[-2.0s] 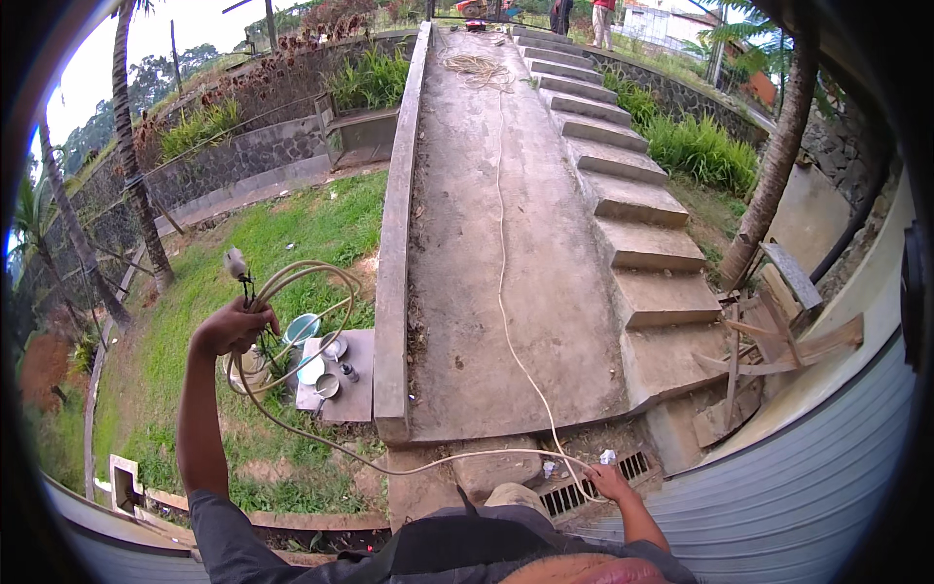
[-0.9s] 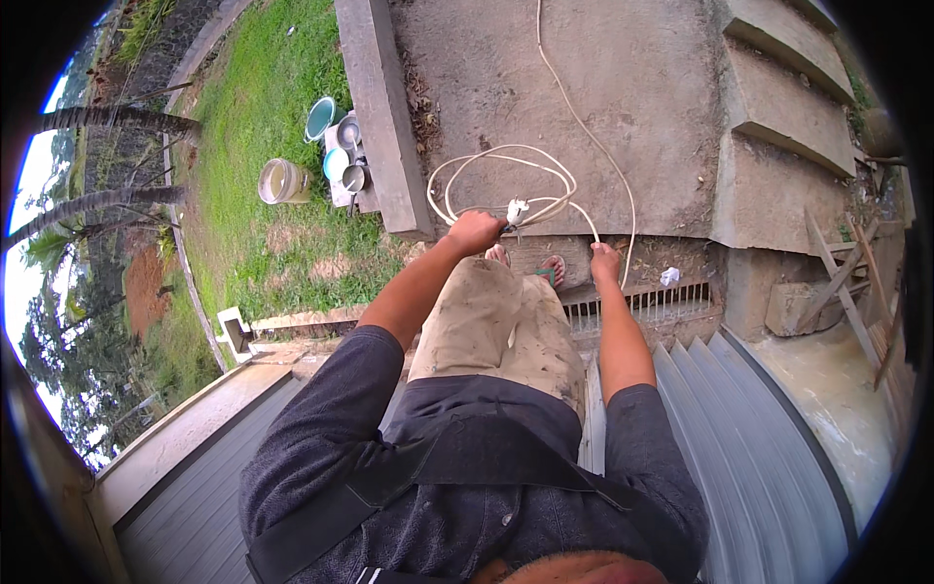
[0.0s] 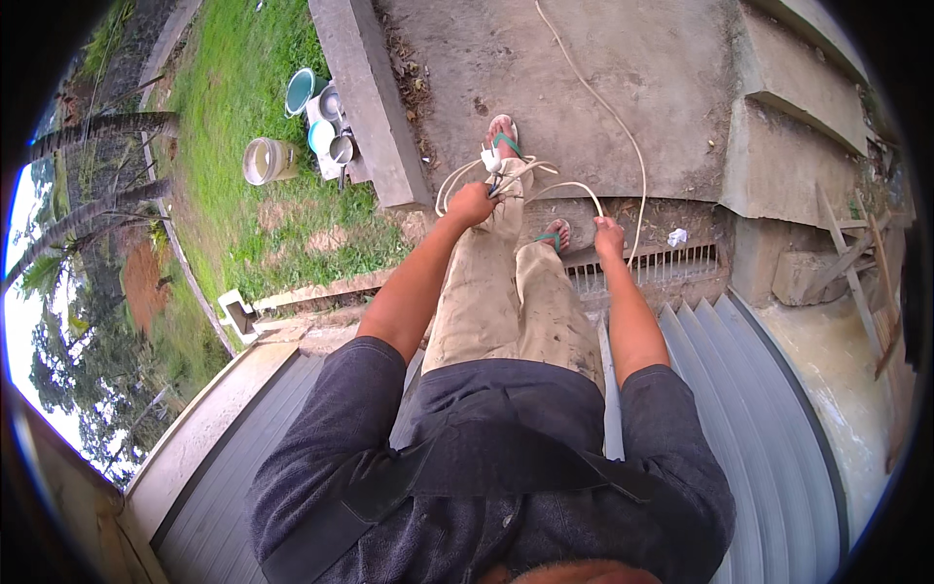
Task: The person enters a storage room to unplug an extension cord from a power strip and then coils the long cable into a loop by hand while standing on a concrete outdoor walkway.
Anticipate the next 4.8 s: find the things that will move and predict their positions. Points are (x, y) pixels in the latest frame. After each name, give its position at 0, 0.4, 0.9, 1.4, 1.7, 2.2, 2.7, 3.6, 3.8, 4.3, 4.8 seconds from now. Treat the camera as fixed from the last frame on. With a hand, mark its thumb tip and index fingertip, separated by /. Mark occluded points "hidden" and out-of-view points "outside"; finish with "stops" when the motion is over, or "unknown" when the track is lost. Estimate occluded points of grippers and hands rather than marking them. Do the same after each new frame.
long cream extension cord with white plug: (499, 175) (507, 174) (525, 190) (536, 168) (514, 152) (470, 59) (127, 152) hidden hidden hidden hidden
left hand: (506, 197)/(487, 201) (508, 200)/(489, 199) (532, 244)/(510, 245) (547, 161)/(549, 170) (519, 131)/(521, 136) (391, 26)/(397, 43) unknown
right hand: (602, 214)/(598, 214) (587, 217)/(577, 216) (588, 208)/(576, 213) (528, 273)/(528, 261) (560, 262)/(563, 259) (560, 189)/(565, 186) (738, 59)/(729, 55) unknown

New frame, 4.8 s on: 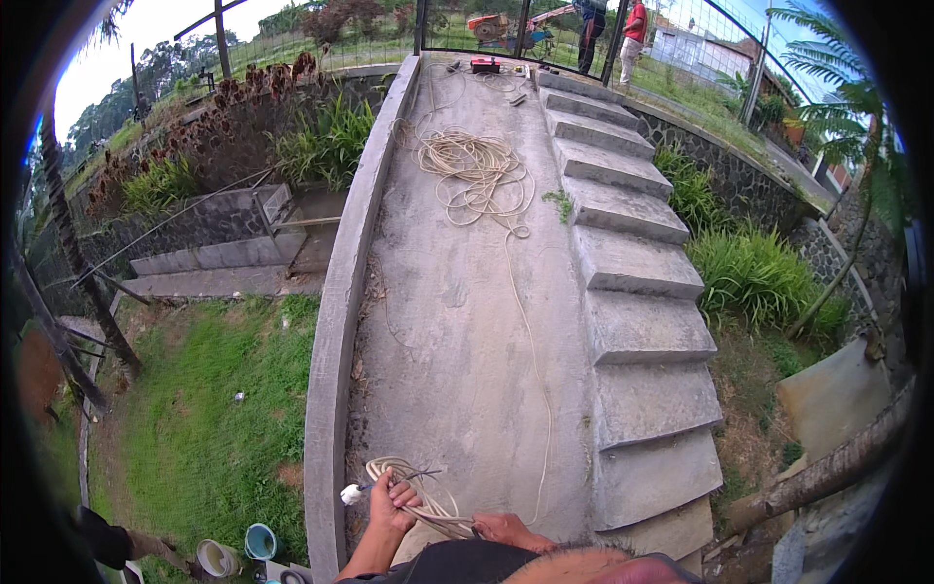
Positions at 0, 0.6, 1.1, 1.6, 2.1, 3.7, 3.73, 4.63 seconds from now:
long cream extension cord with white plug: (416, 496) (372, 314) (249, 209) (376, 254) (377, 231) (437, 139) (446, 146) (409, 185)
left hand: (388, 467)/(388, 485) (316, 285)/(291, 299) (203, 21)/(190, 40) (374, 232)/(360, 238) (395, 233)/(400, 245) (404, 185)/(387, 199) (405, 192)/(392, 205) (371, 107)/(364, 119)
right hand: (471, 526)/(479, 523) (568, 467)/(567, 465) (579, 394)/(579, 392) (455, 294)/(452, 298) (397, 226)/(397, 218) (422, 171)/(484, 163) (431, 168)/(492, 164) (475, 238)/(489, 232)

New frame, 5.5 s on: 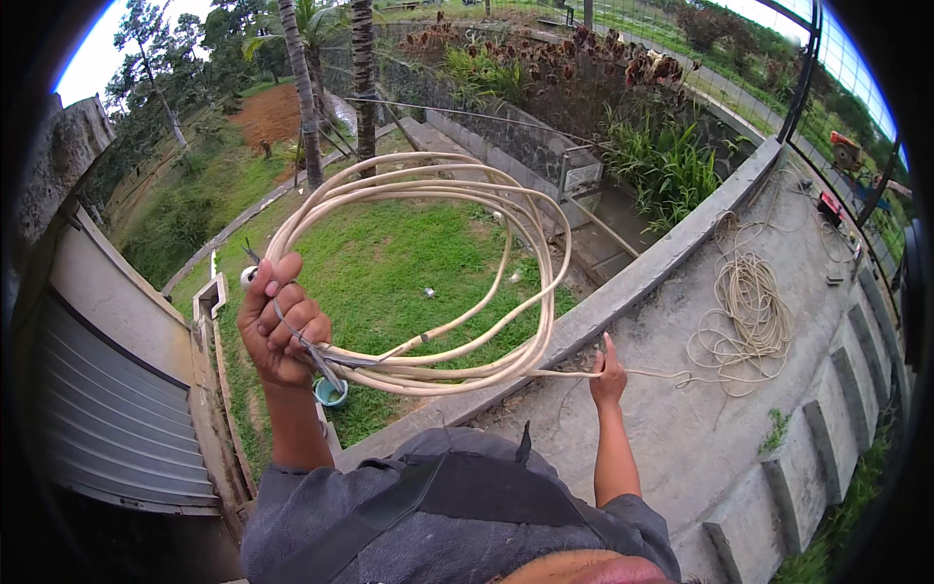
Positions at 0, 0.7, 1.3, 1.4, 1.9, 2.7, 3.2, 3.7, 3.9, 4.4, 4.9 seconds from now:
long cream extension cord with white plug: (416, 277) (323, 297) (517, 368) (520, 384) (553, 422) (552, 399) (517, 340) (554, 342) (576, 386) (586, 456) (613, 444)
left hand: (269, 255)/(271, 284) (279, 234)/(281, 244) (511, 362)/(498, 364) (522, 381)/(509, 379) (565, 440)/(553, 444) (559, 406)/(555, 411) (514, 333)/(500, 337) (554, 373)/(549, 371) (561, 409)/(547, 401) (576, 462)/(564, 453) (622, 437)/(605, 432)
right hand: (602, 358)/(611, 341) (609, 496)/(609, 494) (536, 482)/(534, 479) (536, 488)/(535, 485) (592, 443)/(596, 442) (559, 448)/(566, 446) (620, 468)/(624, 475) (581, 425)/(583, 429) (585, 416)/(589, 414) (609, 464)/(605, 470) (616, 448)/(615, 443)

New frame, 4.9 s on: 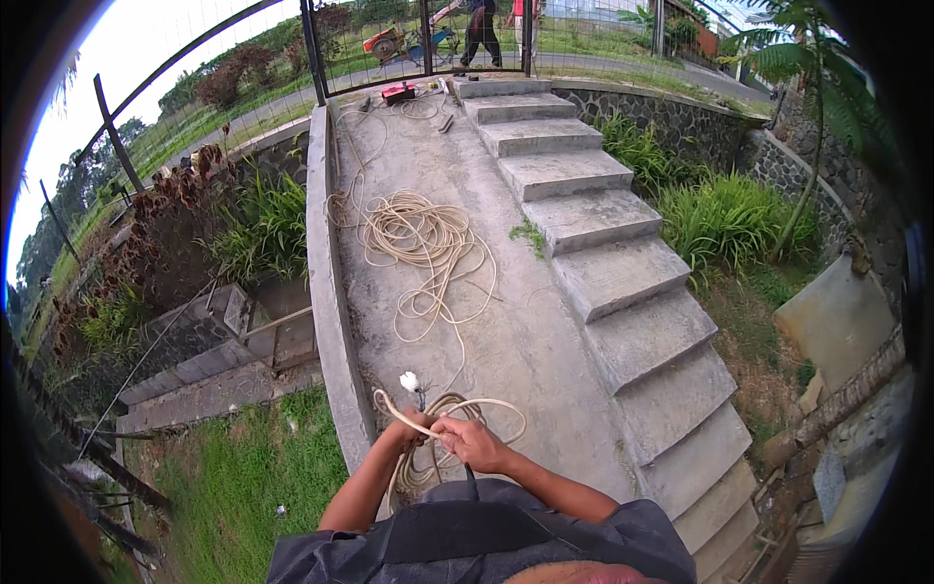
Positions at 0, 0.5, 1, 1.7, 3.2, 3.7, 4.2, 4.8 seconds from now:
long cream extension cord with white plug: (445, 431) (511, 450) (446, 424) (397, 417) (380, 486) (423, 491) (429, 511) (411, 501)
left hand: (447, 416)/(437, 429) (499, 465)/(482, 470) (437, 430)/(425, 429) (363, 409)/(360, 417) (358, 533)/(336, 525) (410, 521)/(391, 521) (397, 545)/(395, 543) (396, 522)/(379, 534)
right hand: (442, 437)/(438, 435) (643, 329)/(620, 330) (633, 377)/(617, 381) (630, 357)/(626, 356) (442, 439)/(445, 441) (477, 485)/(479, 482) (530, 498)/(532, 492) (516, 489)/(519, 484)

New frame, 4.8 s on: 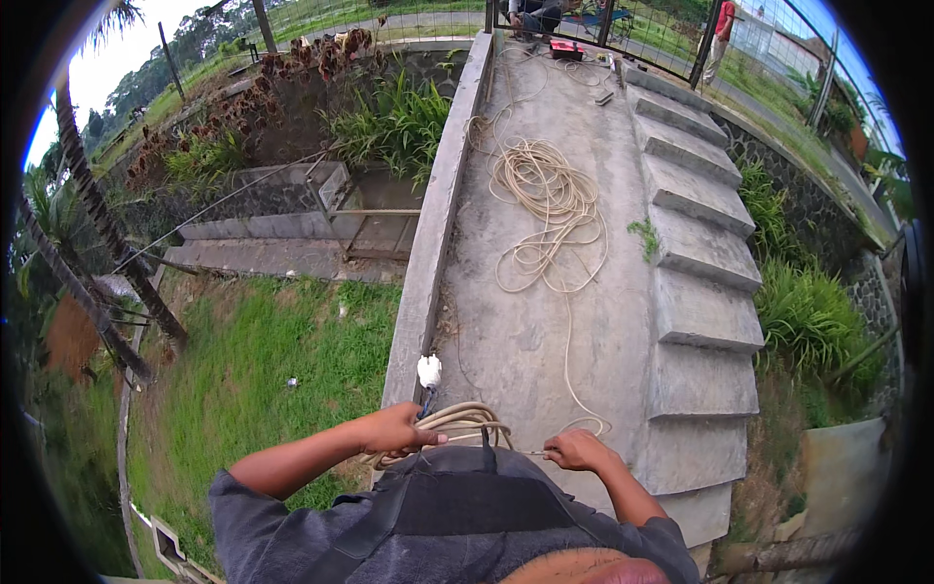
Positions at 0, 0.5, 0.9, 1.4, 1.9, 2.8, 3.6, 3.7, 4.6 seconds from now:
long cream extension cord with white plug: (460, 426) (467, 400) (486, 397) (542, 394) (564, 394) (584, 339) (341, 415) (363, 416) (470, 393)
left hand: (448, 441)/(422, 446) (462, 413)/(475, 410) (461, 406)/(474, 397) (504, 385)/(523, 366) (563, 379)/(552, 371) (498, 271)/(498, 275) (279, 297)/(285, 304) (304, 329)/(315, 336) (428, 377)/(427, 385)
right hand: (551, 457)/(554, 454) (499, 434)/(507, 432) (501, 451)/(529, 448) (619, 383)/(607, 417) (576, 390)/(582, 345) (647, 392)/(657, 385) (430, 389)/(434, 346) (402, 388)/(406, 342) (475, 337)/(473, 294)

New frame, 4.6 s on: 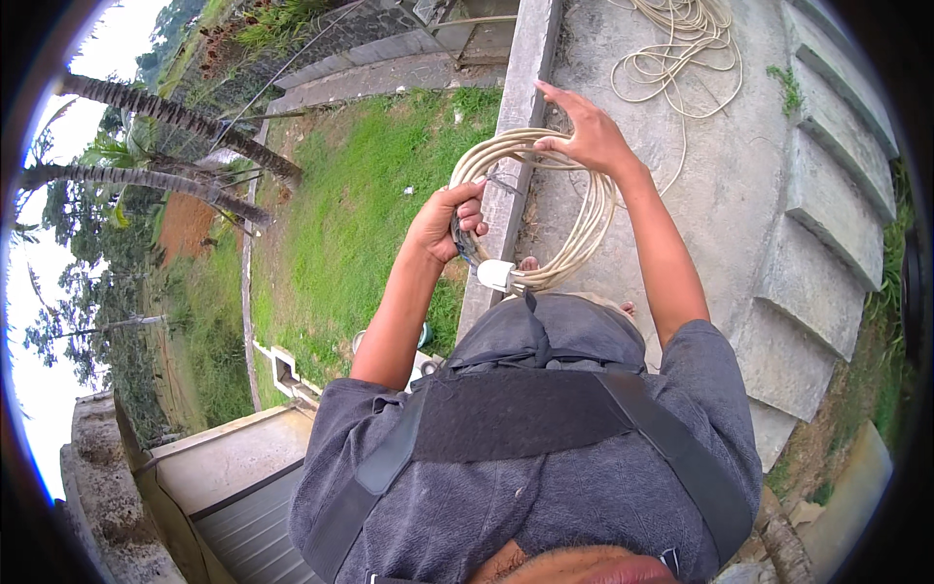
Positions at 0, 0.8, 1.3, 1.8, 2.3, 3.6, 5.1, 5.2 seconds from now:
long cream extension cord with white plug: (533, 204) (350, 274) (259, 253) (351, 198) (686, 228) (667, 38) (652, 15) (649, 41)
left hand: (479, 182)/(477, 190) (138, 304)/(138, 309) (94, 329)/(85, 331) (351, 87)/(363, 84) (660, 197)/(654, 221) outside/(630, 2) (675, 36)/(659, 40) (679, 62)/(662, 73)
right hand: (549, 138)/(546, 88) (456, 79)/(456, 66) (542, 236)/(547, 233) (574, 253)/(568, 246) (604, 265)/(623, 255) (725, 96)/(722, 78) (712, 58)/(700, 63) (697, 52)/(691, 63)

